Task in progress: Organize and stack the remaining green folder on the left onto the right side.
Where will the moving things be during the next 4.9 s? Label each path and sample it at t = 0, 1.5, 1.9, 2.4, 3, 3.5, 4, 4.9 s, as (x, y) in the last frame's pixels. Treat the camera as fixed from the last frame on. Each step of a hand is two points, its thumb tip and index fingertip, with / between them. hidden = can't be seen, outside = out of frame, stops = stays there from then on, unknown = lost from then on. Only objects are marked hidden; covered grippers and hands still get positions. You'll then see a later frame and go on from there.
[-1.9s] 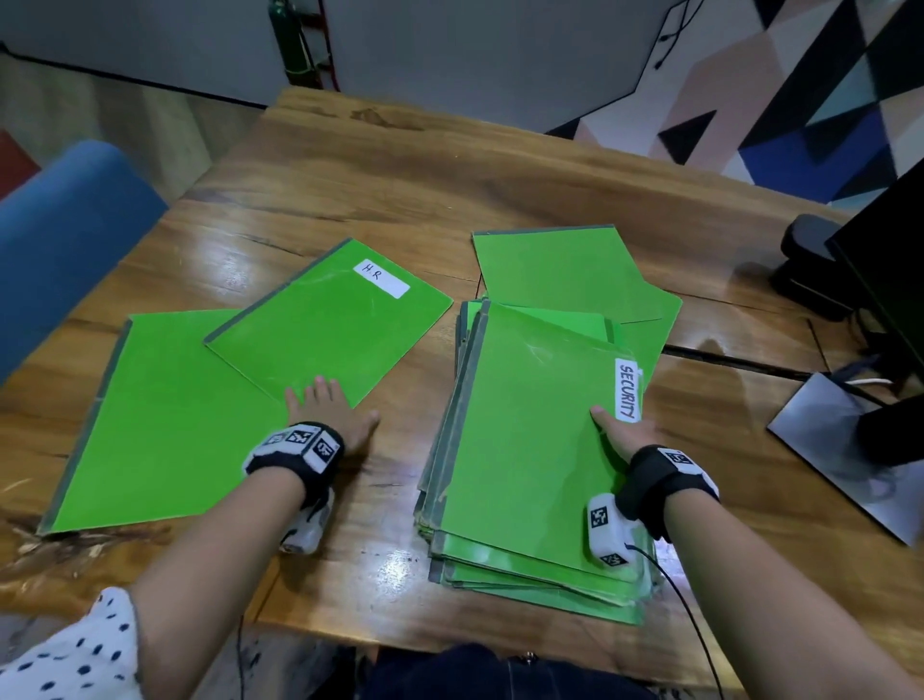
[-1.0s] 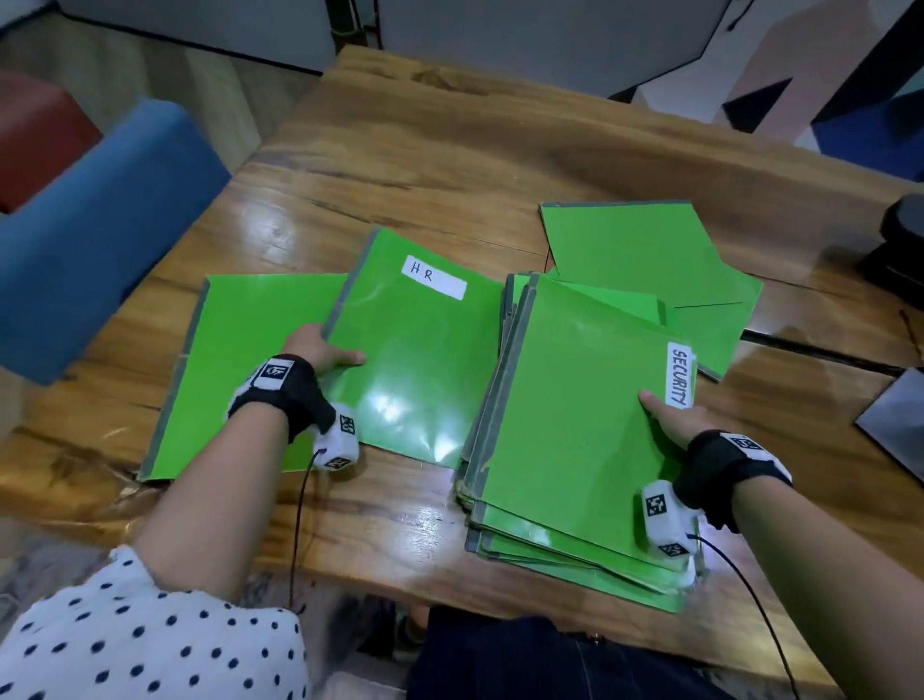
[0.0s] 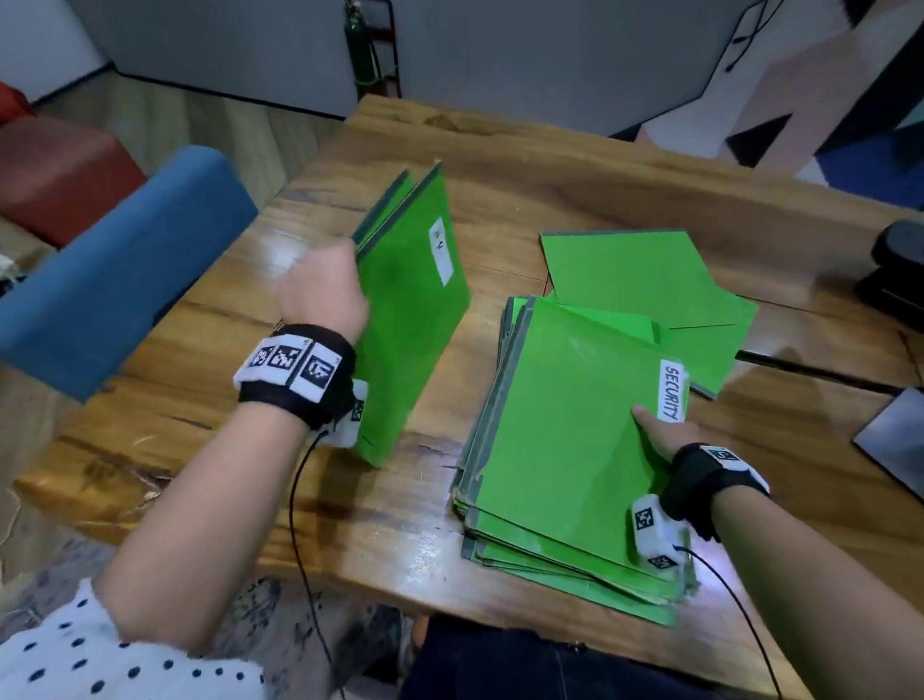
green folder labeled H.R: (409, 310) (575, 429) (506, 398) (490, 381) stops
stack of green folders with SECURITY label: (575, 440) (581, 447) (513, 405) (491, 406) stops
plain green folder with grey spine: (632, 277) (632, 277) (632, 277) (633, 278) (644, 282) (675, 244) (648, 232) (654, 268)
left hand: (349, 288)/(349, 262) (548, 416)/(491, 421) (473, 391)/(435, 406) (449, 380)/(406, 402) (447, 378)/(390, 391) (451, 380)/(410, 399) (456, 375)/(401, 391) (454, 376)/(402, 392)
right hand: (633, 412)/(658, 433) (635, 398)/(663, 438) (588, 361)/(586, 396) (597, 354)/(613, 310) (575, 323)/(611, 303) (706, 250)/(692, 232) (703, 191)/(701, 157) (696, 212)/(737, 207)

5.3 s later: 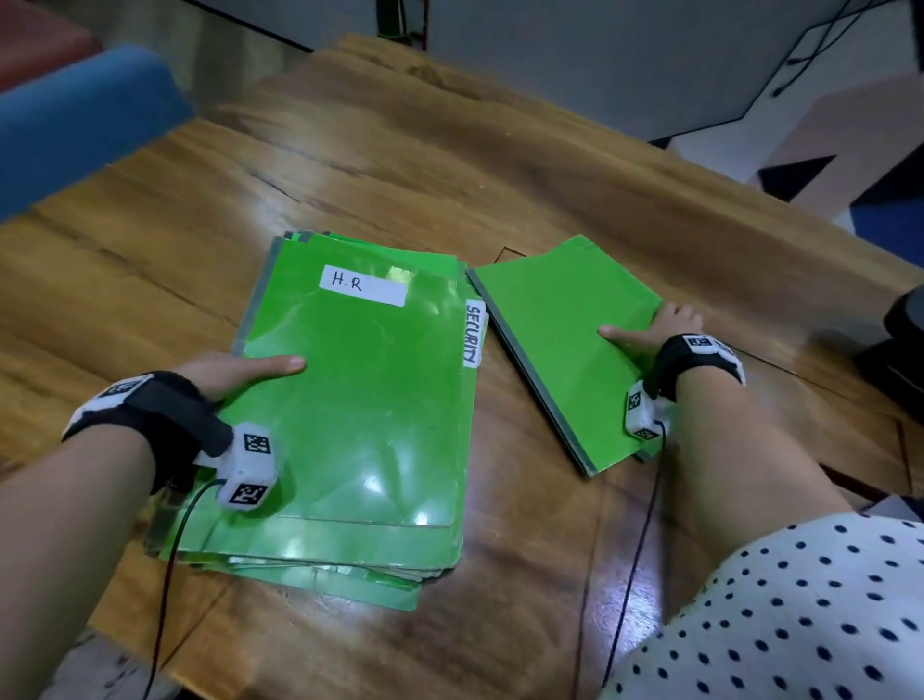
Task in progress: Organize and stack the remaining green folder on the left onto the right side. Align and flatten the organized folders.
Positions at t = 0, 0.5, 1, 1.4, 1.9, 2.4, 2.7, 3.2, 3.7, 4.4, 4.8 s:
stack of green folders with SECURITY label: (346, 419) (352, 418) (357, 418) (398, 509) (421, 468) (525, 362) (615, 231) (630, 255) (603, 301) stops
plain green folder with grey spine: (580, 346) (586, 364) (602, 357) (540, 351) (431, 469) (515, 403) (586, 337) (559, 416) (546, 420) (538, 430) (541, 429)
plain green folder with grey spine: hidden (602, 479) (550, 492) (456, 509) hidden hidden hidden hidden hidden hidden hidden
right hand: (601, 329)/(673, 306) (605, 351)/(691, 331) (644, 332)/(693, 347) (611, 321)/(657, 329) (493, 476)/(525, 477) (592, 383)/(629, 417) (681, 335)/(709, 335) outside/(853, 246) (840, 314)/(831, 252) outside/(902, 168) outside/(859, 194)

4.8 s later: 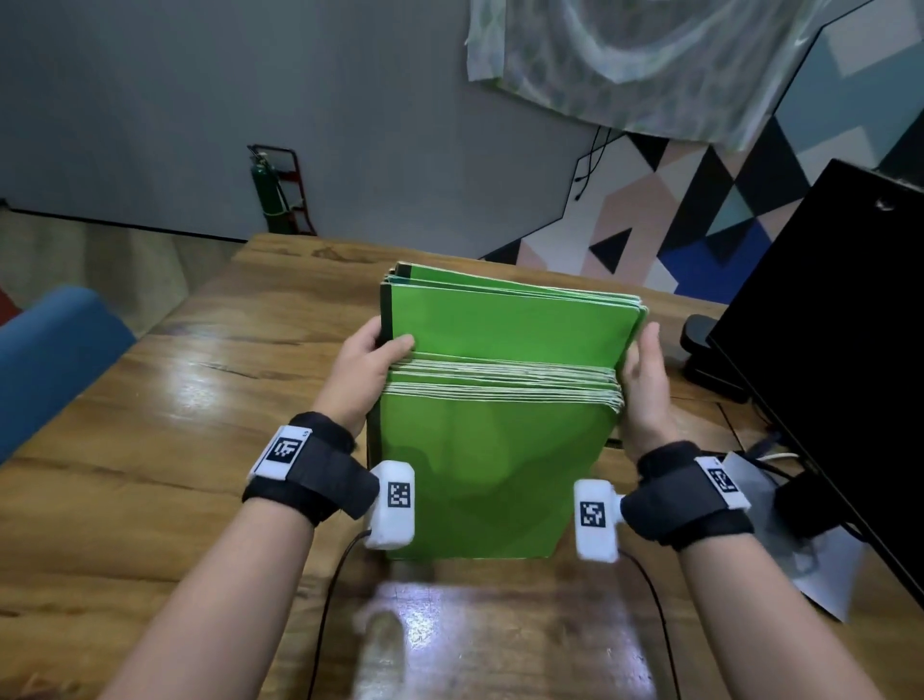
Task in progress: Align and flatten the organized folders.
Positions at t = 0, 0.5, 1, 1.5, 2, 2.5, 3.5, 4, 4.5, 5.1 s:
plain green folder with grey spine: (488, 476) (471, 476) (472, 478) (483, 480) (483, 479) (480, 483) (480, 479) (477, 470) (480, 472) (495, 425)
left hand: (410, 343)/(423, 320) (400, 348)/(417, 313) (403, 362)/(417, 328) (396, 346)/(415, 332) (400, 361)/(405, 333) (391, 365)/(393, 344) (391, 345)/(391, 339) (390, 355)/(412, 343) (427, 495)/(398, 430) (439, 480)/(417, 449)
right hand: (650, 321)/(585, 323) (416, 307)/(422, 265) (512, 277)/(527, 246) (589, 345)/(576, 350) (598, 366)/(586, 364) (589, 389)/(585, 367) (591, 393)/(593, 376) (587, 384)/(592, 375) (526, 488)/(566, 452) (553, 470)/(576, 453)

